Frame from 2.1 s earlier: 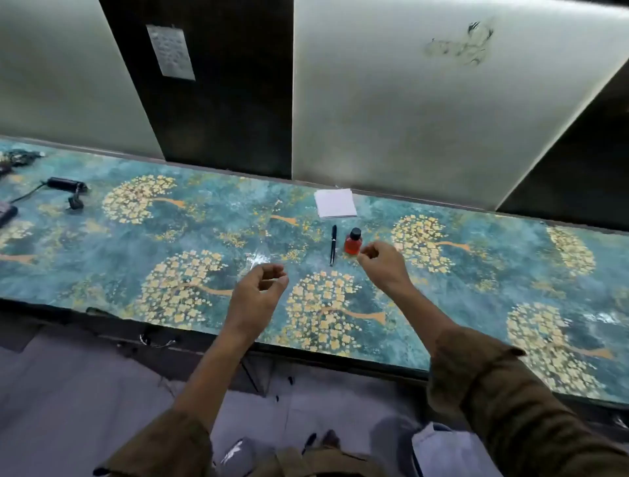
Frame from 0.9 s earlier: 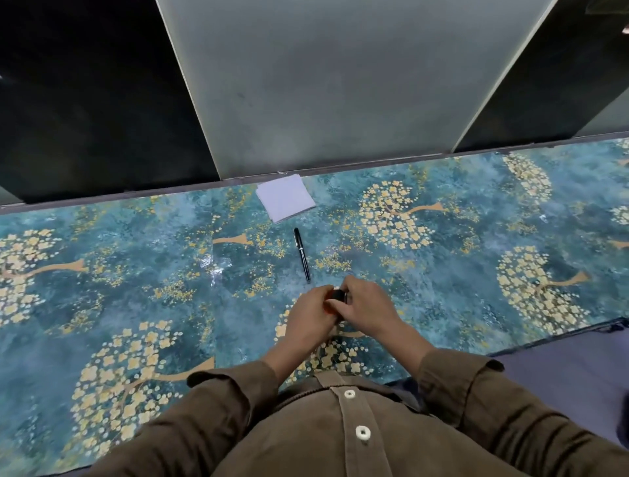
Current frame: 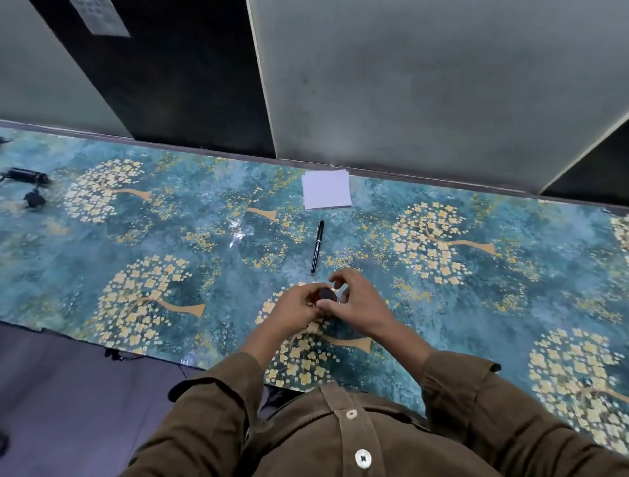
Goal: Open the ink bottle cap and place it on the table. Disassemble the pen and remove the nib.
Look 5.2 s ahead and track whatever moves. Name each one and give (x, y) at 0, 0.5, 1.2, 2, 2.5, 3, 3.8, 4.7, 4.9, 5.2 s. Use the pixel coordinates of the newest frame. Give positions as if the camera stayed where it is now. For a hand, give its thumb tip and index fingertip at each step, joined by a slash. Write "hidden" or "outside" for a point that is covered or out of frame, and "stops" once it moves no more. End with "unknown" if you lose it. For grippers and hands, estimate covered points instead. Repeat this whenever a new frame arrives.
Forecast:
red ink bottle: (317, 299) (317, 298) (316, 296) (316, 296) (317, 296) (314, 297) (390, 293) (391, 300) stops
black round bottle cap: (327, 295) (328, 294) (326, 293) (326, 294) (326, 293) (328, 293) (424, 307) (417, 316) stops
left hand: (325, 311)/(333, 291) (323, 313)/(332, 292) (321, 311)/(334, 294) (325, 310)/(334, 293) (324, 311)/(331, 293) (322, 310)/(331, 291) (404, 309)/(397, 288) (300, 294)/(302, 284) (278, 274)/(279, 267) (255, 271)/(259, 264)
right hand: (321, 301)/(328, 283) (320, 300)/(328, 287) (317, 300)/(332, 285) (317, 300)/(330, 285) (316, 302)/(329, 288) (316, 300)/(324, 289) (413, 312)/(425, 309) (330, 315)/(335, 312) (311, 267)/(322, 266) (309, 264)/(316, 271)

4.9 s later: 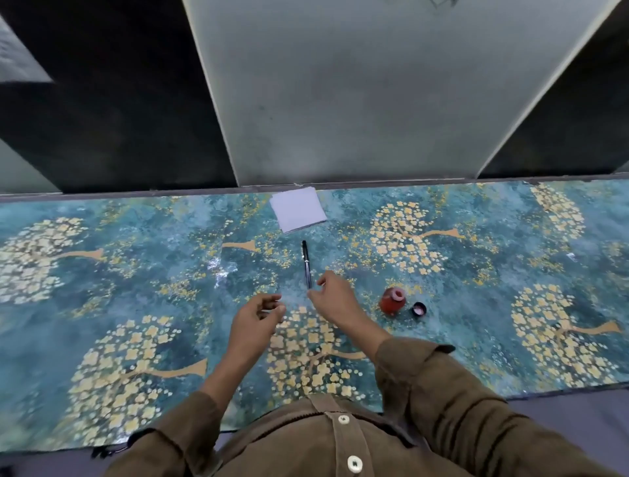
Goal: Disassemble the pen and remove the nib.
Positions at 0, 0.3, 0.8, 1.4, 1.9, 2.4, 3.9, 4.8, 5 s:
black pen barrel: (309, 276) (306, 278) (286, 330) (284, 292) (282, 294) (282, 295) (286, 303) hidden hidden
black pen cap with clip: (305, 251) (301, 256) (286, 286) (299, 278) (299, 279) (297, 281) (314, 274) hidden hidden
left hand: (282, 306)/(280, 298) (257, 308)/(258, 301) (293, 297)/(297, 304) (286, 294)/(292, 310) (287, 293)/(294, 311) (289, 294)/(289, 314) (286, 300)/(287, 320) (278, 304)/(286, 317) (290, 311)/(297, 325)
right hand: (309, 290)/(318, 285) (305, 287)/(313, 291) (281, 335)/(291, 338) (291, 281)/(286, 287) (291, 284)/(288, 289) (292, 284)/(288, 291) (313, 272)/(307, 278) (290, 290)/(297, 301) (290, 297)/(296, 310)

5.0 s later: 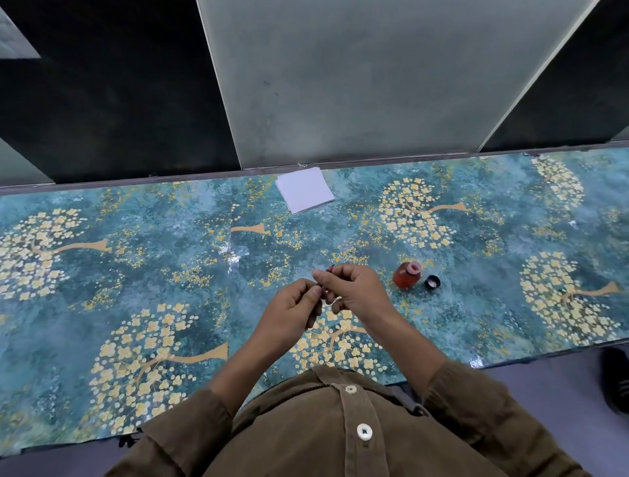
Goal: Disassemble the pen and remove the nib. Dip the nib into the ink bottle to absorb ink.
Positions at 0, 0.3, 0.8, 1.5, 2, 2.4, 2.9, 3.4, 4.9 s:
black pen barrel: hidden hidden hidden hidden hidden hidden hidden (318, 311) (425, 261)
pen nib section: (326, 274) (328, 279) (328, 280) (325, 275) (332, 276) (332, 277) (347, 288) (358, 297) (358, 297)
left hand: (316, 288)/(325, 301) (315, 287)/(324, 302) (316, 292)/(326, 305) (314, 287)/(323, 300) (321, 288)/(328, 302) (321, 287)/(328, 302) (313, 289)/(321, 301) (307, 276)/(311, 284) (393, 284)/(401, 279)
right hand: (316, 274)/(322, 287) (321, 281)/(319, 281) (318, 284)/(323, 288) (316, 279)/(319, 281) (324, 279)/(329, 280) (323, 279)/(329, 281) (353, 291)/(360, 293) (326, 303)/(316, 316) (409, 267)/(408, 270)

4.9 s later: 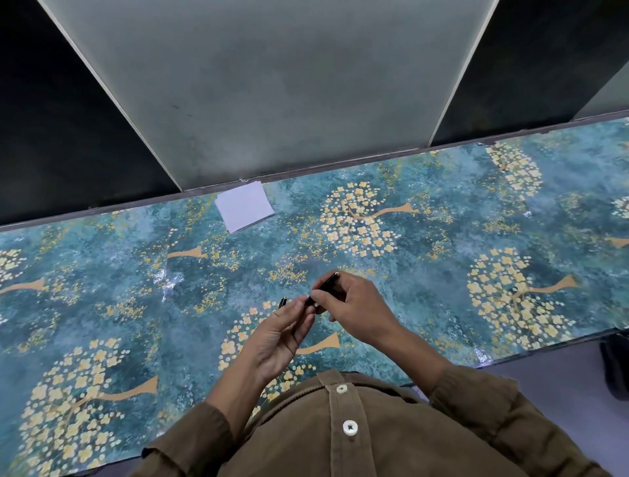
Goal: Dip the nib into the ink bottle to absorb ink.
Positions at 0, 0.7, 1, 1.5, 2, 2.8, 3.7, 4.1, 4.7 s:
black pen barrel: (326, 284) (388, 266) (396, 275) stops
red pen ink converter: (309, 300) (329, 300) (342, 298) (353, 289) (347, 270) (341, 273) stops
left hand: (304, 308)/(312, 302) (325, 306)/(324, 301) (338, 306)/(337, 300) (349, 297)/(347, 292) (352, 275)/(347, 272) (345, 278)/(347, 271) stops
right hand: (314, 290)/(316, 292) (381, 262)/(386, 267) (390, 282)/(402, 268) (354, 295)/(353, 295) (348, 266)/(346, 265) (345, 271)/(340, 269) stops

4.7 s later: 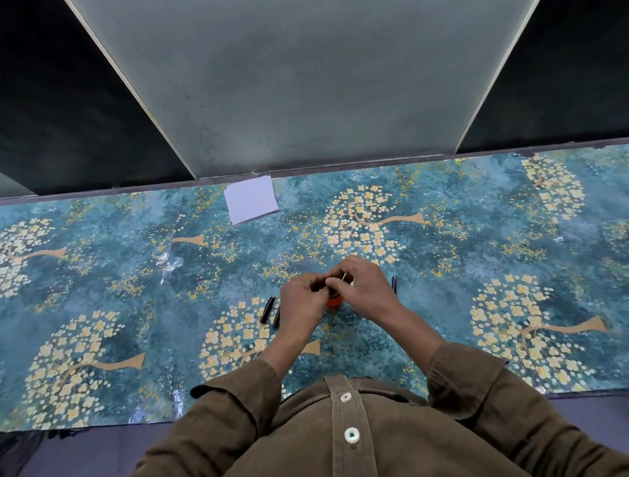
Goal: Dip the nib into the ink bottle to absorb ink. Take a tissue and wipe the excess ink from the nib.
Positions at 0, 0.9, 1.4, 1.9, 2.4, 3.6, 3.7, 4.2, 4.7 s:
red pen ink converter: (327, 280) hidden hidden hidden hidden (303, 278) (283, 278) (184, 277) (147, 275)
left hand: (328, 287)/(334, 281) (328, 288)/(334, 280) (328, 288)/(334, 282) (328, 286)/(335, 281) (328, 288)/(334, 283) (283, 302)/(282, 296) (274, 297)/(275, 291) (186, 272)/(191, 271) (148, 268)/(150, 268)
right hand: (328, 278)/(328, 279) (327, 280)/(328, 279) (327, 278)/(327, 279) (329, 279)/(329, 280) (327, 279)/(329, 282) (318, 273)/(319, 278) (298, 280)/(298, 281) (213, 272)/(215, 277) (265, 202)/(277, 202)

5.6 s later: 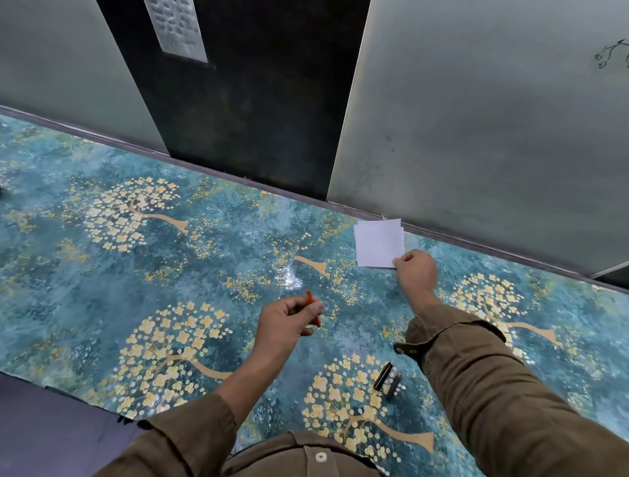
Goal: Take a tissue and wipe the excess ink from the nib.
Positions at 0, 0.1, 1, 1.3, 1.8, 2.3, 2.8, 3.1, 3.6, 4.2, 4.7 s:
red pen ink converter: (313, 308) (316, 308) (310, 333) (305, 326) (306, 324) (303, 328) (305, 328) (313, 315) hidden hidden hidden
white tissue sheet: (379, 243) (379, 243) (372, 263) (379, 248) (380, 249) (379, 247) (378, 245) (394, 231) (333, 333) (383, 380) (432, 411)
stack of white tissues: (379, 245) (379, 245) (377, 259) (377, 249) stops
left hand: (318, 304)/(319, 302) (320, 304)/(321, 302) (315, 327)/(319, 333) (309, 321)/(314, 327) (310, 318)/(314, 327) (307, 322)/(312, 327) (308, 321)/(312, 328) (316, 313)/(321, 310) (340, 358)/(350, 362) (375, 387)/(390, 400) (423, 419)/(429, 432)
right hand: (397, 262)/(398, 265) (398, 261)/(400, 265) (400, 279)/(402, 277) (398, 259)/(402, 258) (360, 281)/(370, 265) (366, 272)/(373, 264) (377, 265)/(374, 267) (398, 253)/(398, 251) (351, 335)/(350, 324) (389, 368)/(383, 365) (440, 397)/(435, 395)

